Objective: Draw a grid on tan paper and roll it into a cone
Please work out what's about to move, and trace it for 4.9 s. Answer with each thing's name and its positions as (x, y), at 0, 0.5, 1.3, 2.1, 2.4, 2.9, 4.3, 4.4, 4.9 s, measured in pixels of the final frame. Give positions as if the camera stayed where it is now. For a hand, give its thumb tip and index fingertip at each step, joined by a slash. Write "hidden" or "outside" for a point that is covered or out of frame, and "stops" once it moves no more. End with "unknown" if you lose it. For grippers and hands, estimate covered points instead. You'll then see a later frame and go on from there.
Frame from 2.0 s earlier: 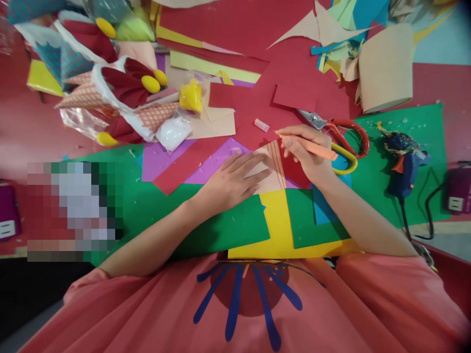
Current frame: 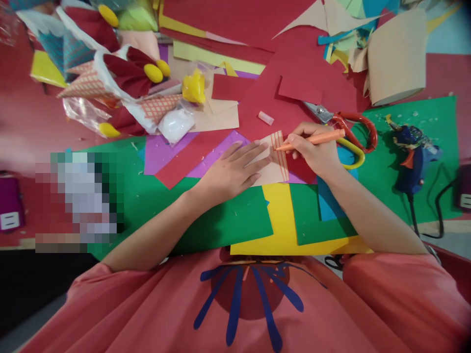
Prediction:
tan paper piece with orange lines: (270, 162) (268, 159) (268, 157) (267, 152) stops
left hand: (258, 174)/(271, 160) (256, 171)/(267, 154) (255, 168)/(266, 151) stops

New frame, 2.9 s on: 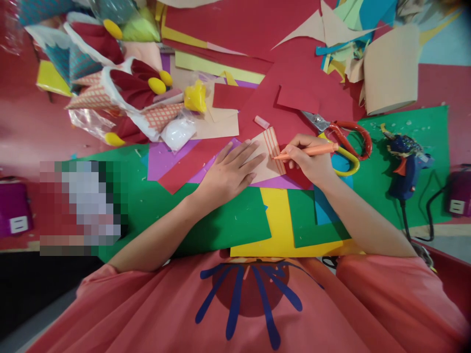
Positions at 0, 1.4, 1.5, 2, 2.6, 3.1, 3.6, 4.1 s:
tan paper piece with orange lines: (266, 158) (266, 158) (266, 158) (265, 158) (266, 158) (265, 158) (266, 158) (273, 173)
left hand: (254, 174)/(266, 155) (254, 173)/(266, 155) (254, 174)/(266, 155) (254, 173)/(266, 155) (254, 173)/(267, 155) (254, 173)/(268, 155) (254, 174)/(268, 155) (260, 186)/(271, 171)
right hand: (283, 147)/(287, 159) (282, 146)/(285, 158) (283, 151)/(288, 162) (282, 151)/(287, 162) (286, 151)/(291, 163) (284, 158)/(289, 170) (284, 162)/(290, 172) (290, 138)/(285, 149)

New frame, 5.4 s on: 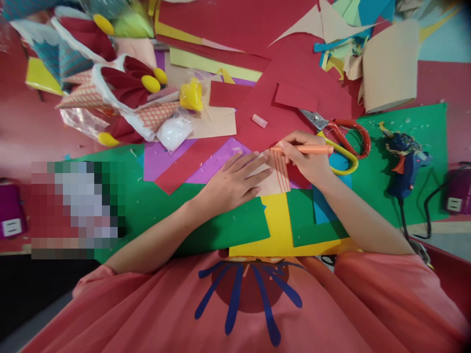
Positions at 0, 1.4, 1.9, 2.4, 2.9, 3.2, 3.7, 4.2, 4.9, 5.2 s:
tan paper piece with orange lines: (272, 175) (269, 166) (269, 166) (268, 163) (268, 163) (268, 163) (268, 160) (264, 155) stops
left hand: (259, 186)/(271, 171) (258, 181)/(266, 167) (257, 181)/(266, 166) (254, 177)/(267, 161) (255, 178)/(268, 160) (255, 178)/(265, 159) (255, 177)/(264, 157) (253, 174)/(261, 152) stops
right hand: (278, 142)/(279, 152) (275, 145)/(281, 155) (276, 145)/(283, 156) (278, 143)/(285, 156) (275, 147)/(282, 159) (277, 148)/(284, 160) (275, 150)/(280, 160) (281, 146)/(287, 159) (277, 153)/(284, 164) (275, 150)/(281, 160)

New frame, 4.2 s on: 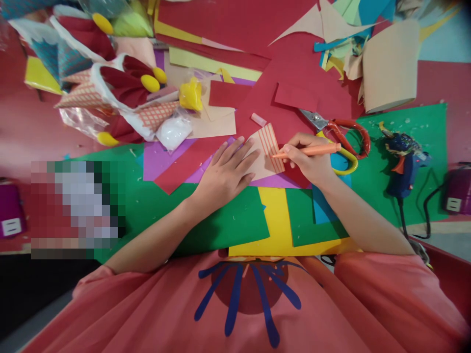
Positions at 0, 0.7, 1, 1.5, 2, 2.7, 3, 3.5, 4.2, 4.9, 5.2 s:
tan paper piece with orange lines: (264, 155) (264, 155) (264, 155) (264, 155) (264, 155) (264, 154) (264, 154) (264, 155) (272, 175) stops
right hand: (281, 146)/(287, 159) (277, 153)/(284, 164) (275, 150)/(280, 160) (275, 155)/(284, 166) (275, 154)/(285, 165) (276, 162)/(284, 173) (276, 163)/(283, 173) (278, 160)/(286, 171) (284, 141)/(282, 151) (279, 146)/(283, 159) (281, 143)/(285, 157)

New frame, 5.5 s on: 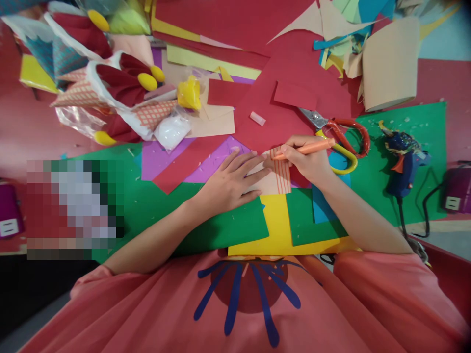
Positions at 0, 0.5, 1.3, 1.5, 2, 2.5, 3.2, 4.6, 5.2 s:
orange marker: (304, 150) (303, 150) (305, 151) (302, 152) (304, 152) (306, 152) (302, 155) (305, 154) (309, 158)
tan paper piece with orange lines: (272, 175) (270, 169) (270, 164) (271, 164) (271, 164) (271, 164) (270, 162) (269, 158) (267, 154)
left hand: (261, 192)/(271, 171) (260, 186)/(268, 167) (258, 181)/(267, 161) (258, 182)/(266, 162) (259, 182)/(266, 161) (258, 182)/(266, 161) (257, 181)/(265, 159) (255, 178)/(264, 155) (255, 176)/(264, 158)

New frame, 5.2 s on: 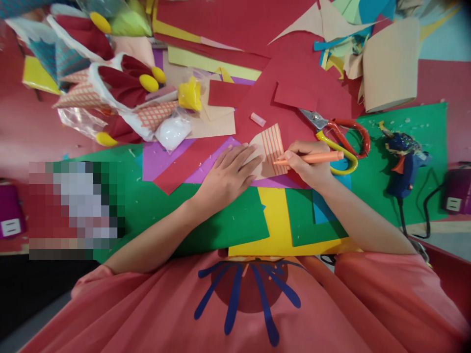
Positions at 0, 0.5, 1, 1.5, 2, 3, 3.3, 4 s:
orange marker: (310, 159) (302, 157) (304, 156) (305, 157) (304, 157) (305, 157) (308, 156) (306, 149)
tan paper piece with orange lines: (268, 155) (268, 154) (268, 153) (268, 153) (267, 153) (268, 153) (268, 154) (274, 169)
left hand: (256, 176)/(264, 159) (256, 177)/(264, 158) (256, 178)/(262, 158) (256, 178)/(262, 158) (256, 178)/(263, 158) (256, 178)/(263, 158) (256, 178)/(265, 157) (261, 189)/(273, 170)
right hand: (282, 153)/(289, 166) (277, 153)/(280, 164) (279, 152)/(284, 166) (281, 156)/(282, 168) (279, 156)/(280, 169) (282, 158)/(284, 170) (282, 155)/(287, 166) (282, 140)/(284, 148)

